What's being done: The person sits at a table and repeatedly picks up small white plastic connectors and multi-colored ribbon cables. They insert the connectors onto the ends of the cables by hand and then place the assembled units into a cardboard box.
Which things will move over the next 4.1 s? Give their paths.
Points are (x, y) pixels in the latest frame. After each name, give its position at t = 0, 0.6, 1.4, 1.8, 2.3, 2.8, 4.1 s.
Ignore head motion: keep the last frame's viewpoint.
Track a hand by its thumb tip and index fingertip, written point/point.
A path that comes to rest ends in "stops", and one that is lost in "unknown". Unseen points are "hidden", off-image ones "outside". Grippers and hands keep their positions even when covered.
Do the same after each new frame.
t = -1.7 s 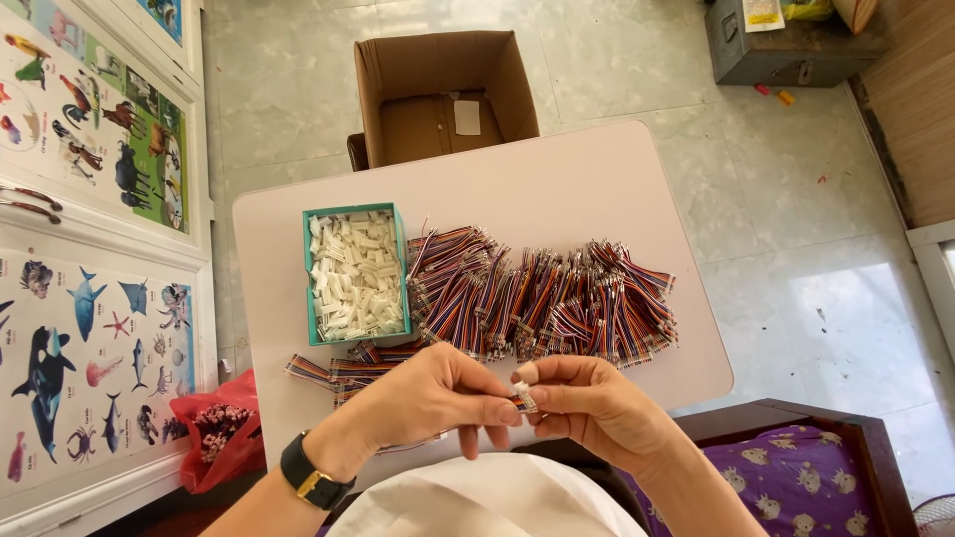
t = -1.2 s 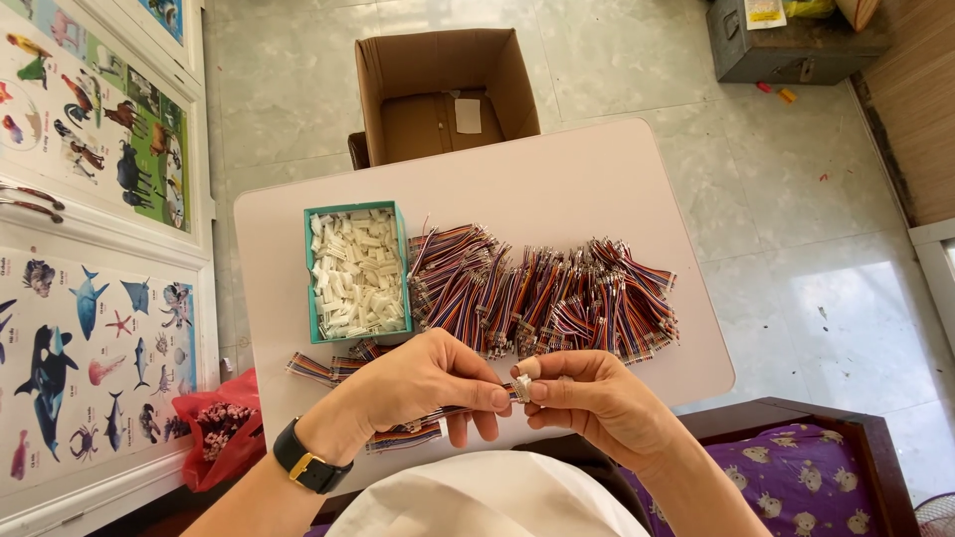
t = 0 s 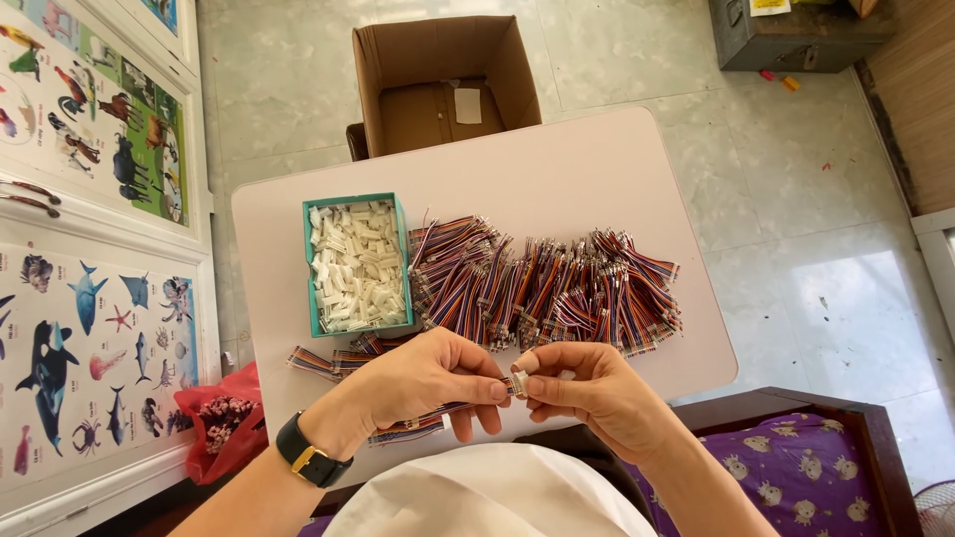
multi-colored ribbon cable: (466, 403) (484, 392) (499, 382) (507, 380) (523, 397) (540, 409) hidden
small white plastic connector: (519, 383) (514, 380) (514, 379) (525, 382) (548, 398) (557, 405) hidden
bunch of ribbon cables with white connectors: (355, 367) (355, 367) (355, 367) (355, 367) (355, 367) (355, 367) (403, 376)
left hand: (504, 394)/(505, 405) (500, 396)/(499, 408) (496, 393)/(494, 409) (517, 397)/(509, 415) (534, 407)/(534, 404) (554, 419)/(548, 432) (463, 423)/(442, 368)
right hand: (533, 388)/(522, 369) (526, 381)/(516, 370) (517, 391)/(514, 373) (531, 390)/(522, 375) (554, 405)/(545, 390) (565, 418)/(552, 405) (589, 437)/(608, 419)

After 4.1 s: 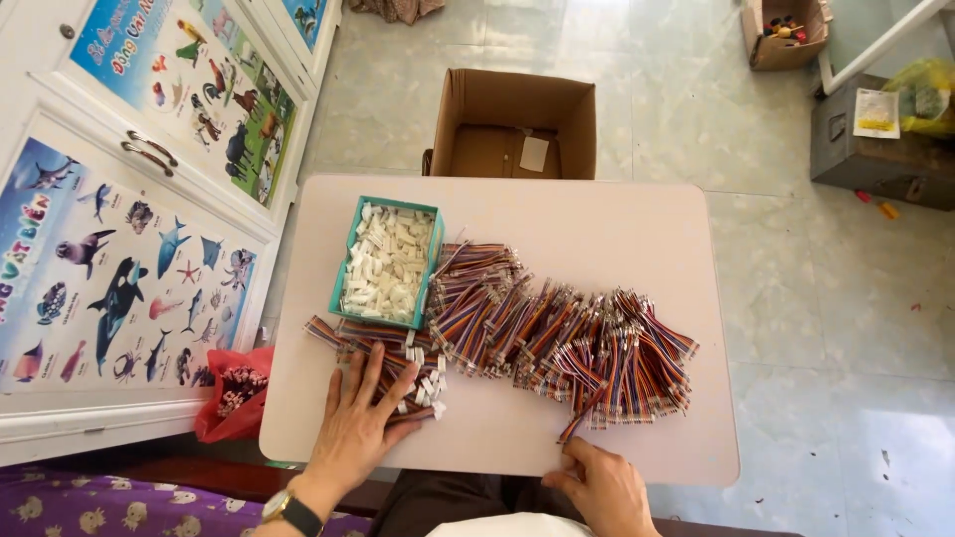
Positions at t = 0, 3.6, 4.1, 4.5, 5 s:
bunch of ribbon cables with white connectors: (385, 367) (495, 140) stops
multi-colored ribbon cable: (580, 416) hidden (567, 340) (555, 364) (542, 360)
left hand: (423, 426)/(417, 365) (569, 344)/(549, 357) (579, 355)/(588, 357) (579, 339)/(594, 336) (575, 333)/(590, 336)

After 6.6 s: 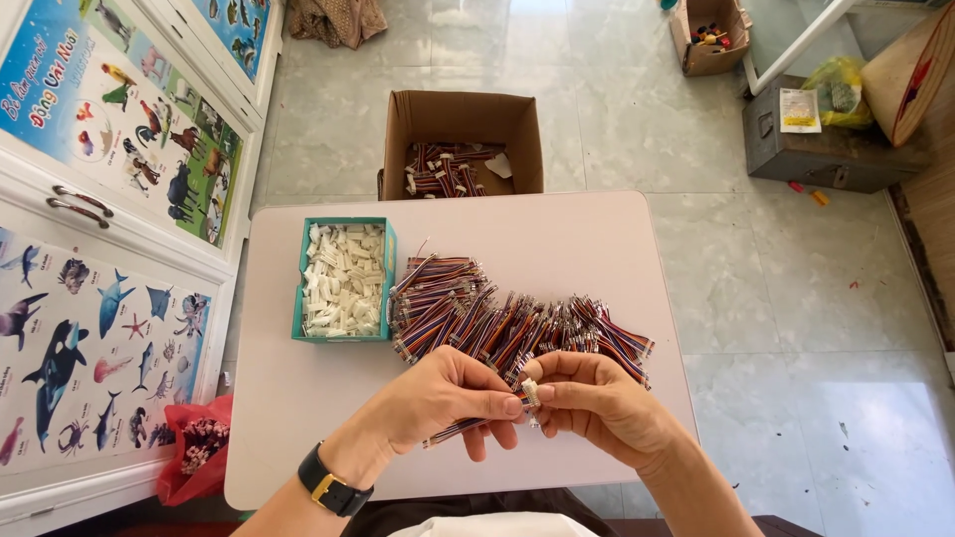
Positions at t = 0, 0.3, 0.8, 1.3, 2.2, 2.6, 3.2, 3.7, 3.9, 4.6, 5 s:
multi-colored ribbon cable: (472, 421) (469, 421) (469, 416) (507, 394) (480, 363) (387, 367) (358, 376) stops
small white plastic connector: (530, 392) (530, 391) (533, 390) (529, 386) (495, 365) (410, 357) (401, 368) hidden hidden hidden hidden
handful of white plastic connectors: hidden hidden hidden hidden hidden hidden (330, 270) (472, 273) (514, 302) (496, 394) (536, 372)
multi-colored ribbon cable: hidden hidden hidden hidden hidden hidden hidden hidden hidden (442, 324) (463, 377)
left hand: (517, 405)/(520, 419) (514, 405)/(516, 419) (517, 401)/(514, 416) (518, 399)/(514, 415) (483, 374)/(478, 400) (402, 370)/(400, 370) (347, 347)/(344, 345) (406, 349)/(394, 341) (401, 336)/(395, 346) (459, 346)/(473, 340) (478, 350)/(493, 353)
right hand: (545, 392)/(527, 377) (546, 392)/(529, 374) (548, 387)/(531, 372) (539, 387)/(528, 375) (501, 371)/(493, 357) (362, 285)/(355, 260) (314, 288)/(319, 258) (466, 225)/(454, 248) (512, 262)/(502, 270) (462, 366)/(460, 374) (505, 332)/(488, 345)

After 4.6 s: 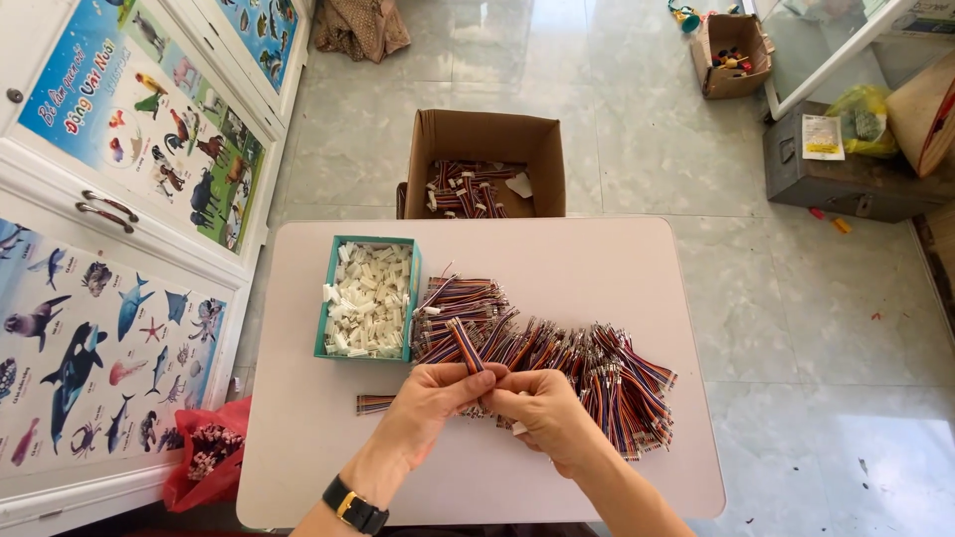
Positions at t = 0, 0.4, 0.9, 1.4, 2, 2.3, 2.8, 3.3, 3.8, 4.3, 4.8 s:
handful of white plastic connectors: (521, 427) (565, 408) (556, 395) (558, 427) (558, 427) (562, 417) (560, 408) (555, 404) (542, 401) (540, 398) (533, 403)
multi-colored ribbon cable: (467, 352) (492, 414) (474, 424) (467, 421) (472, 442) (451, 437) (450, 429) (449, 432) (458, 428) (464, 423) (481, 402)
left hand: (486, 377)/(499, 370) (509, 386)/(522, 389) (501, 388)/(516, 390) (493, 397)/(512, 399) (504, 429)/(514, 439) (496, 419)/(496, 437) (498, 411)/(498, 429) (496, 420)/(493, 434) (489, 408)/(495, 429) (487, 417)/(495, 436) (487, 417)/(478, 443)
right hand: (487, 396)/(484, 404) (534, 366)/(516, 377) (548, 343)/(510, 351) (525, 391)/(511, 384) (525, 405)/(506, 398) (529, 401)/(509, 389) (529, 395)/(511, 383) (521, 405)/(509, 391) (513, 403)/(506, 391) (512, 405)/(505, 392) (502, 411)/(496, 399)

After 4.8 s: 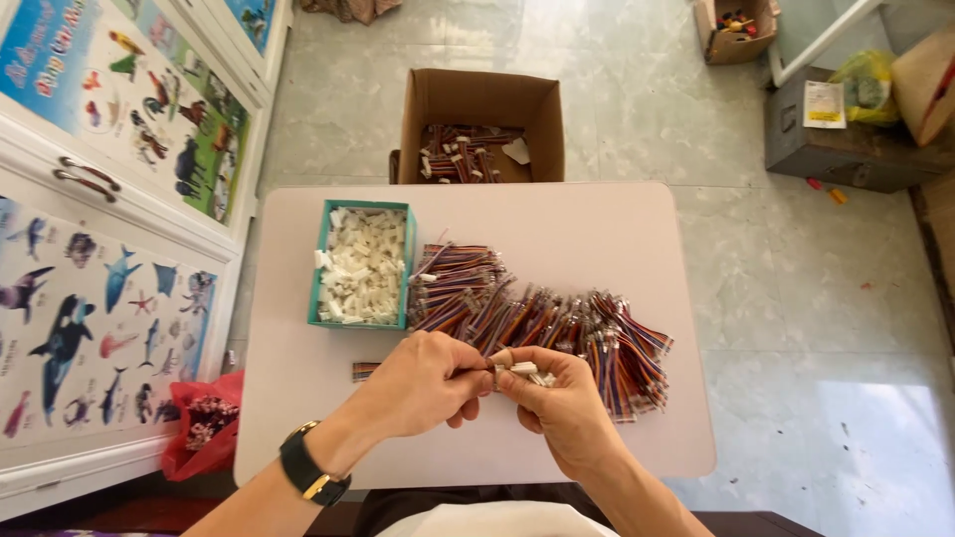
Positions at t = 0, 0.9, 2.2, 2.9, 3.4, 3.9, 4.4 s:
handful of white plastic connectors: (534, 373) (523, 375) hidden (564, 388) (574, 404) (575, 398) (582, 400)
multi-colored ribbon cable: (483, 370) (486, 367) (352, 381) stops
small white plastic connector: (500, 371) (500, 363) (379, 410) (379, 410) hidden hidden hidden
multi-colored ribbon cable: hidden hidden (505, 350) (490, 395) (486, 377) (489, 394) (465, 406)
left hand: (488, 386)/(479, 411) (483, 380)/(485, 379) (514, 367)/(517, 377) (514, 355)/(529, 361) (514, 357)/(524, 372) (525, 375)/(537, 378) (516, 390)/(512, 407)
right hand: (502, 380)/(496, 369) (500, 368)/(495, 365) (501, 408)/(498, 422) (547, 330)/(528, 344) (546, 365)/(517, 357) (547, 367)/(518, 353) (546, 372)/(528, 362)

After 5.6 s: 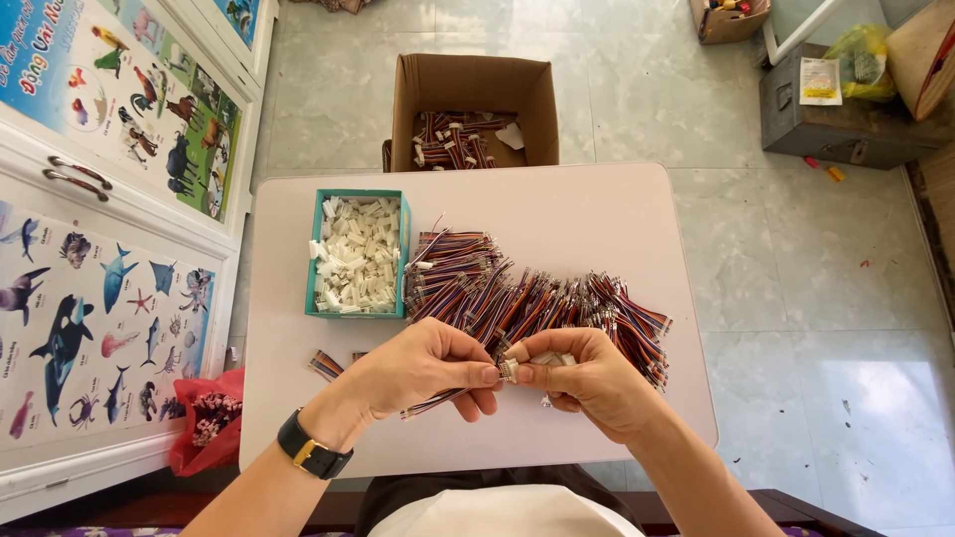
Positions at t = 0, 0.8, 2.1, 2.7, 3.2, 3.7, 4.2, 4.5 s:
handful of white plastic connectors: (554, 362) (557, 375) (546, 362) (545, 364) (553, 374) (534, 383) (552, 387) hidden
multi-colored ribbon cable: (449, 394) (483, 376) (456, 392) (488, 360) (495, 342) (478, 347) hidden hidden
small white plastic connector: (509, 368) (505, 373) (503, 358) (504, 360) (509, 345) (489, 347) hidden hidden
left hand: (498, 375)/(497, 391) (497, 389)/(494, 400) (489, 373)/(501, 389) (493, 367)/(485, 391) (489, 357)/(489, 350) (479, 363)/(481, 354) (431, 335)/(412, 340) (410, 345)/(400, 339)
right hand: (521, 371)/(515, 361) (515, 374)/(513, 364) (511, 364)/(506, 353) (510, 365)/(505, 359) (513, 350)/(512, 346) (498, 353)/(495, 349) (520, 340)/(505, 333) (477, 360)/(467, 371)

